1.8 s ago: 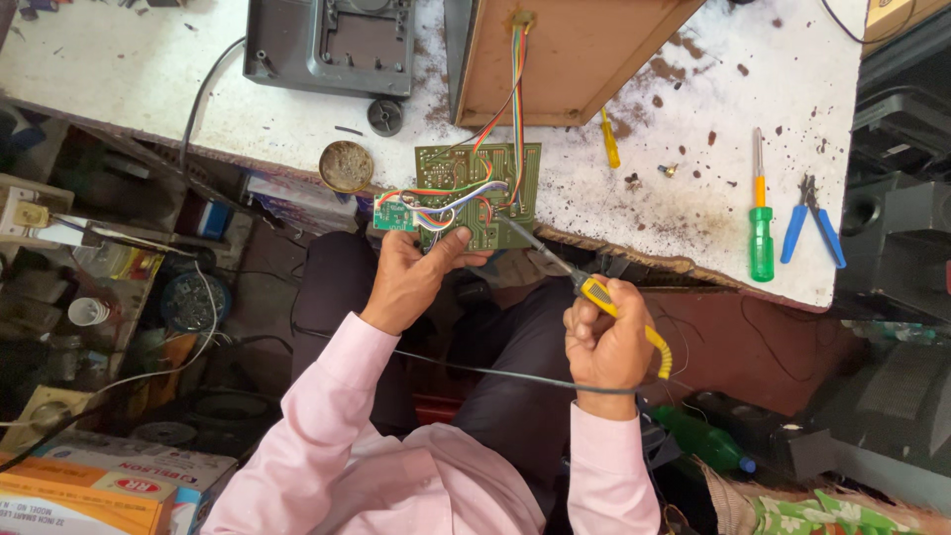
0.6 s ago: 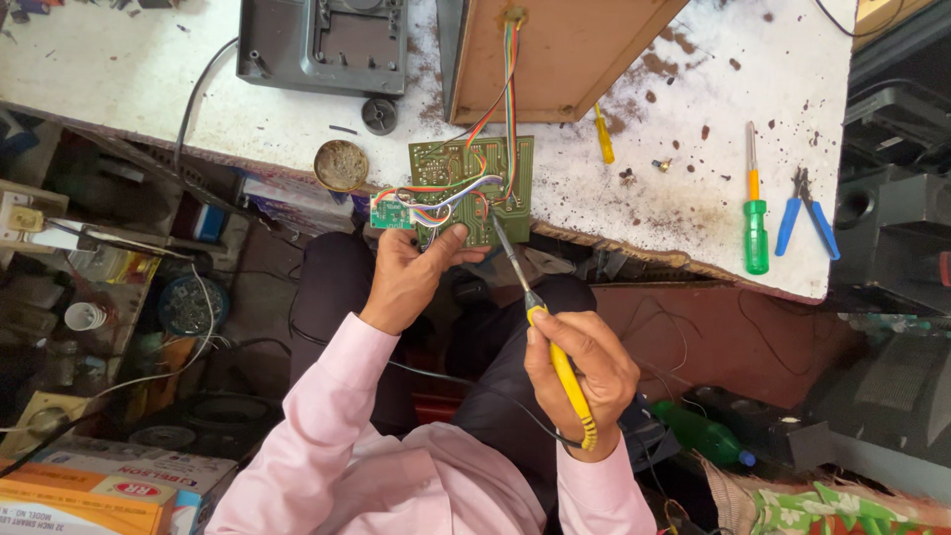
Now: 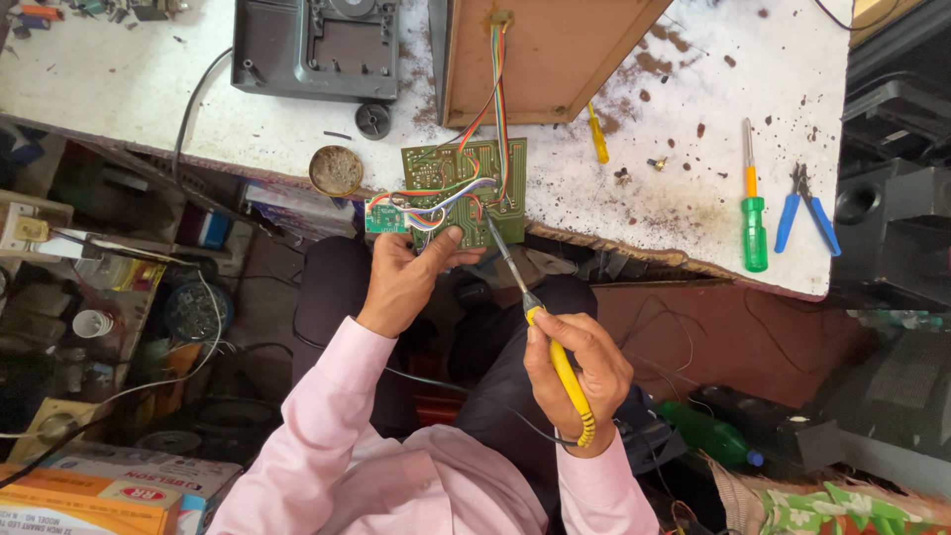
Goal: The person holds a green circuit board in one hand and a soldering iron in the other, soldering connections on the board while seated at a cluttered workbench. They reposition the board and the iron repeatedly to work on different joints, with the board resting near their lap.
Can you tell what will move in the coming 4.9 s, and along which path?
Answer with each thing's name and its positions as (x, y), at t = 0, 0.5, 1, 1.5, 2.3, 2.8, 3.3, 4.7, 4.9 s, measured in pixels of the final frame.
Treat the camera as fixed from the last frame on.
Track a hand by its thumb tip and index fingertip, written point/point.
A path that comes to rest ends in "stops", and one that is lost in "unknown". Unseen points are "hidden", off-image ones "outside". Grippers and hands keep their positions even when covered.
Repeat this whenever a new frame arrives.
yellow soldering iron: (533, 311) (536, 310) (557, 303) (571, 287) (565, 301) (561, 299) stops
right hand: (535, 324)/(544, 314) (545, 328)/(553, 315) (582, 310)/(573, 305) (590, 283)/(572, 290) (595, 305)/(583, 305) (591, 299)/(577, 300) (574, 310)/(564, 307) (580, 309)/(573, 299) (583, 307)/(571, 301)

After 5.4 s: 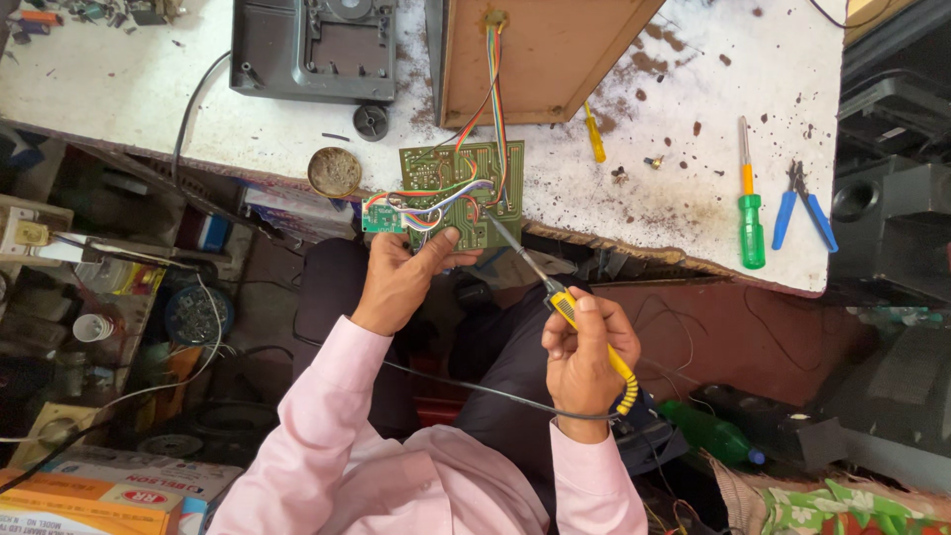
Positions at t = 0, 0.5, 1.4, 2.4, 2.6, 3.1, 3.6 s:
yellow soldering iron: (560, 299) (581, 302) (529, 305) (559, 299) (570, 290) (589, 301) (558, 297)
right hand: (589, 303)/(574, 298) (617, 304)/(595, 299) (534, 322)/(540, 309) (587, 302)/(572, 298) (602, 288)/(583, 288) (620, 310)/(607, 303) (586, 304)/(574, 298)

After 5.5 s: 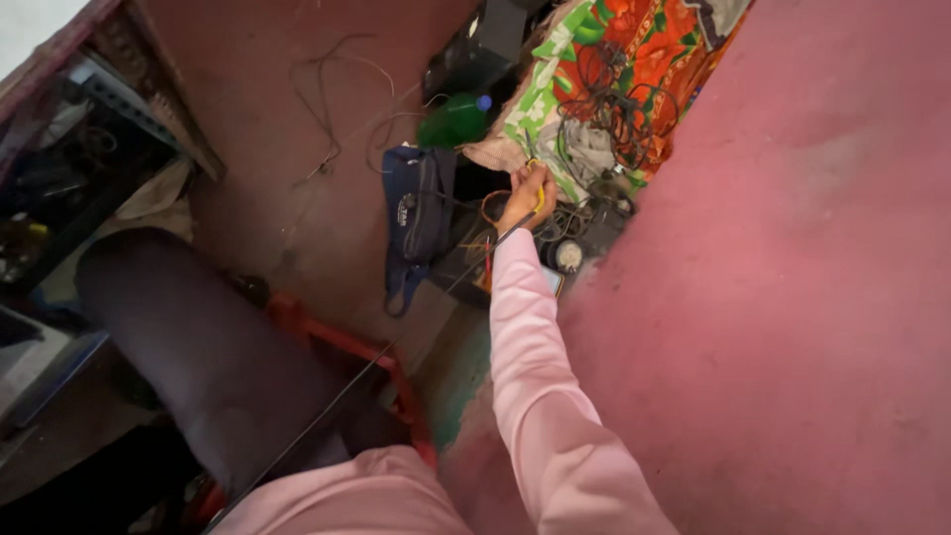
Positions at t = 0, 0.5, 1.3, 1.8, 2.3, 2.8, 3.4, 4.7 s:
yellow soldering iron: (539, 190) (525, 186) (200, 247) outside outside outside outside outside
right hand: (557, 144)/(549, 137) (539, 146)/(543, 138) (248, 216)/(190, 233) outside outside outside outside outside

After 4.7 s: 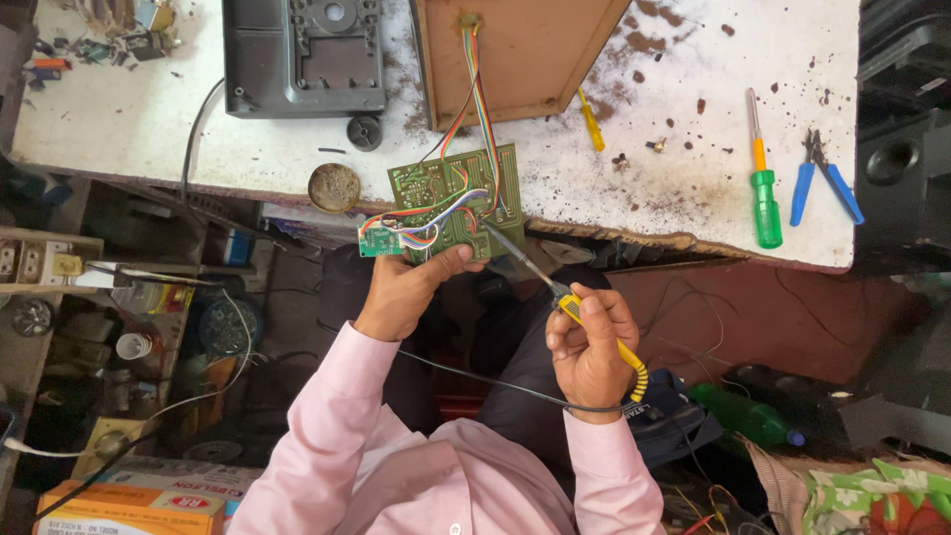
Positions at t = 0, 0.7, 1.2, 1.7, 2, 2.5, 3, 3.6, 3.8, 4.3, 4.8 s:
yellow soldering iron: (565, 300) (566, 302) (565, 307) (564, 307) (635, 303) (663, 302) (586, 313) (580, 304) (576, 307) (594, 312) (615, 304)
right hand: (594, 303)/(579, 295) (594, 306)/(579, 298) (593, 311)/(578, 303) (592, 312)/(578, 304) (670, 310)/(644, 296) (687, 311)/(671, 299) (615, 318)/(604, 309) (609, 308)/(595, 304) (605, 311)/(593, 305) (627, 321)/(616, 316) (652, 310)/(637, 303)

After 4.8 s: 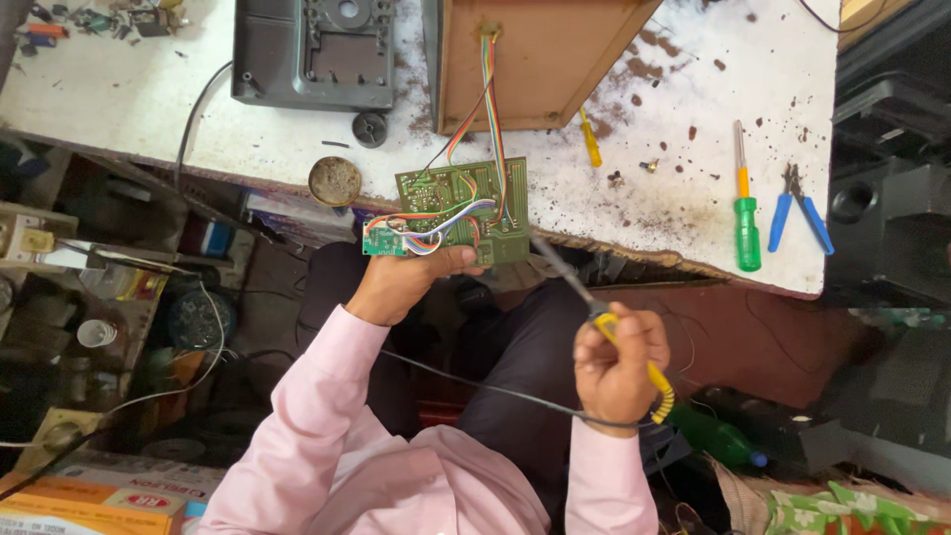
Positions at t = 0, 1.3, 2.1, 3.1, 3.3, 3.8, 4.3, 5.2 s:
yellow soldering iron: (600, 315) (583, 326) (569, 311) (602, 325) (630, 284) (571, 312) (569, 310) (632, 300)
right hand: (635, 322)/(621, 316) (612, 336)/(603, 330) (598, 312)/(585, 310) (629, 331)/(615, 330) (662, 292)/(645, 294) (597, 312)/(585, 311) (596, 310)/(582, 311) (654, 301)/(637, 301)

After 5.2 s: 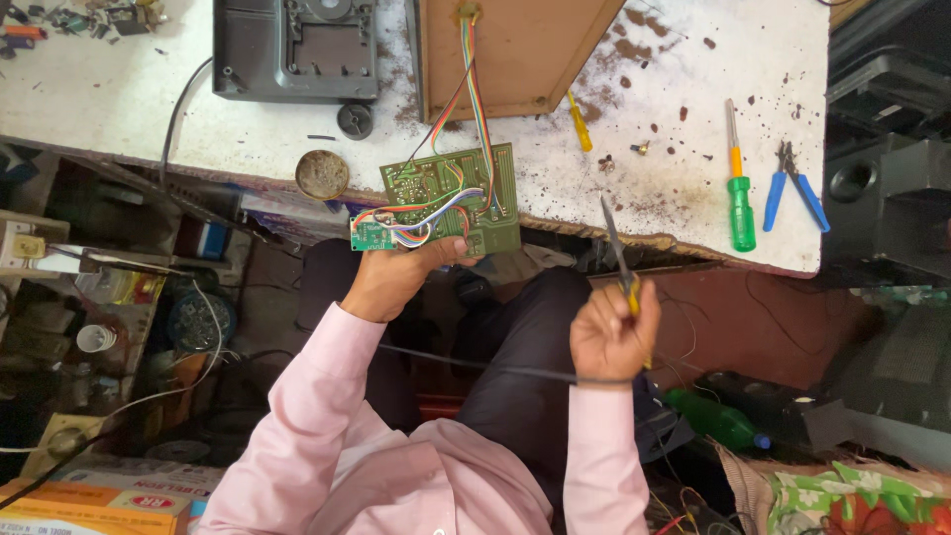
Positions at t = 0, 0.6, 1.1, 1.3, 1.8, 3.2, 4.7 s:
yellow soldering iron: (629, 285) (560, 300) (558, 298) (552, 303) (624, 277) (551, 317) (552, 304)
right hand: (651, 285)/(633, 286) (588, 300)/(576, 301) (583, 297)/(570, 302) (576, 304)/(567, 306) (649, 281)/(631, 279) (582, 322)/(575, 324) (575, 306)/(567, 308)

